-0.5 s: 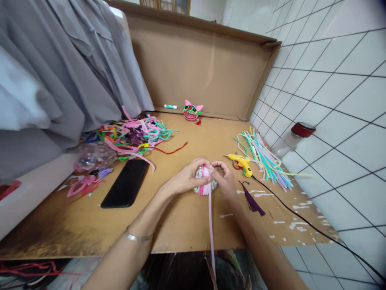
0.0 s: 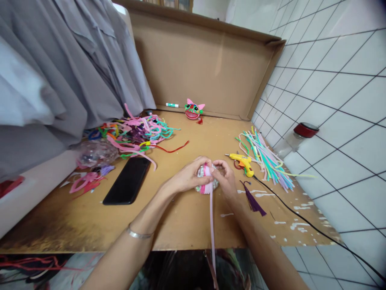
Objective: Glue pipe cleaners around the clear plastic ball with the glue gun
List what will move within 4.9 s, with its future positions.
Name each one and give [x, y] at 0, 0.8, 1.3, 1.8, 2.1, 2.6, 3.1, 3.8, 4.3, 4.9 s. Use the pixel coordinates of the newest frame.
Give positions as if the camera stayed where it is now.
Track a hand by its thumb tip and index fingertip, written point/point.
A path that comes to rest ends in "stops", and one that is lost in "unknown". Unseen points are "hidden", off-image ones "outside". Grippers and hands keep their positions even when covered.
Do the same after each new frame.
clear plastic ball with pink stripes: [206, 179] [207, 178] [207, 178] [207, 178] [207, 178] [207, 178] [207, 178] [206, 175] [206, 175] [204, 170]
long light pink pipe cleaner: [212, 222] [213, 220] [212, 220] [214, 220] [212, 221] [212, 220] [212, 220] [211, 218] [211, 218] [186, 224]
left hand: [148, 179]/[147, 171] [146, 177]/[146, 169] [145, 177]/[146, 169] [147, 180]/[147, 170] [146, 180]/[146, 169] [146, 180]/[146, 170] [145, 180]/[146, 170] [144, 177]/[143, 166] [142, 174]/[140, 164] [143, 167]/[142, 162]
right hand: [146, 169]/[149, 166] [151, 167]/[149, 166] [148, 169]/[149, 166] [148, 170]/[149, 166] [149, 168]/[149, 166] [150, 167]/[149, 166] [150, 170]/[150, 165] [150, 173]/[150, 165] [155, 166]/[152, 172] [143, 182]/[138, 173]

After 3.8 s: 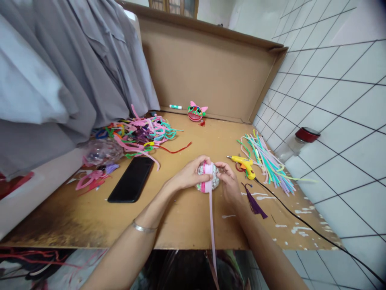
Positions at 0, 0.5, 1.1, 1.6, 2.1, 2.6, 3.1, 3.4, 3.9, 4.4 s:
long light pink pipe cleaner: [212, 221] [212, 220] [187, 226] [219, 226] [228, 224] [220, 223] [201, 225] [208, 224] [216, 224] [206, 223]
left hand: [146, 178]/[146, 167] [144, 175]/[142, 166] [145, 168]/[144, 163] [145, 166]/[146, 163] [144, 183]/[148, 160] [145, 186]/[151, 162] [147, 186]/[149, 162] [147, 187]/[149, 163] [148, 190]/[151, 163] [148, 192]/[153, 163]
right hand: [152, 174]/[152, 166] [157, 168]/[154, 173] [145, 183]/[140, 174] [147, 180]/[141, 178] [149, 179]/[145, 175] [152, 178]/[147, 176] [153, 178]/[145, 173] [158, 172]/[154, 166] [156, 170]/[150, 167] [155, 171]/[150, 168]

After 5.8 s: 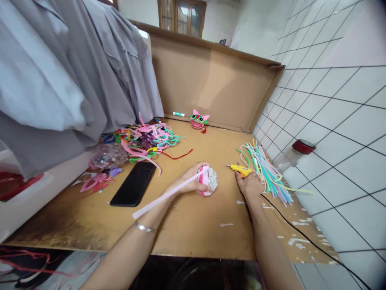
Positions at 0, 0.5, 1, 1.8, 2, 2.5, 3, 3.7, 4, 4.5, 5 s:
long light pink pipe cleaner: [171, 193] [173, 197] [168, 194] [172, 217] [169, 208] [170, 213] [173, 215] [169, 211] [175, 220] stops
yellow hot glue gun: [242, 170] [245, 165] [231, 164] [227, 169] stops
right hand: [173, 173]/[187, 176] [176, 170]/[181, 172] [170, 172]/[174, 172] [168, 174]/[171, 171] [168, 174]/[170, 170] [168, 174]/[171, 172] [168, 173]/[171, 172] [170, 174]/[173, 174] stops

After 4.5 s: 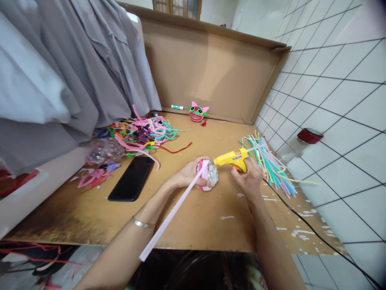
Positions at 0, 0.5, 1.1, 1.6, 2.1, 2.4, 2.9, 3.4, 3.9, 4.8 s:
long light pink pipe cleaner: [173, 212] [173, 211] [197, 226] [215, 221] [204, 214] [200, 224] [226, 209] [231, 211] [233, 211] [227, 217]
yellow hot glue gun: [233, 158] [233, 158] [253, 161] [245, 165] stops
right hand: [171, 166]/[174, 167] [170, 166]/[173, 167] [179, 164]/[187, 165] [167, 163]/[170, 164] [145, 180]/[148, 172] [144, 178]/[149, 173] [146, 177]/[148, 172] stops

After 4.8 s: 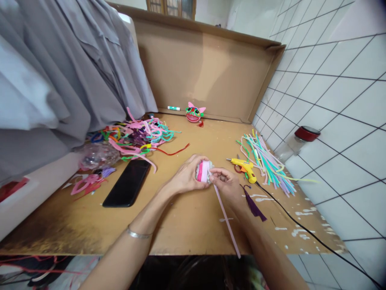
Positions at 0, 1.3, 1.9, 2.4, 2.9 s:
long light pink pipe cleaner: [226, 217] [221, 219] [220, 219] [221, 219] [216, 224]
right hand: [145, 177]/[145, 173] [145, 178]/[144, 173] [145, 178]/[144, 173] [144, 178]/[144, 172] [153, 169]/[149, 172]

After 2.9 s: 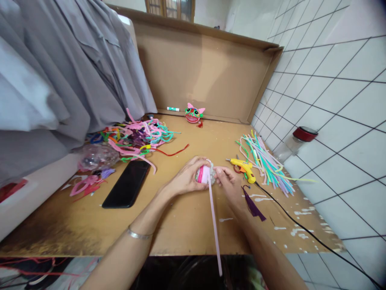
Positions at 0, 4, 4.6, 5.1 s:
long light pink pipe cleaner: [215, 223] [221, 232] [256, 204] [248, 208]

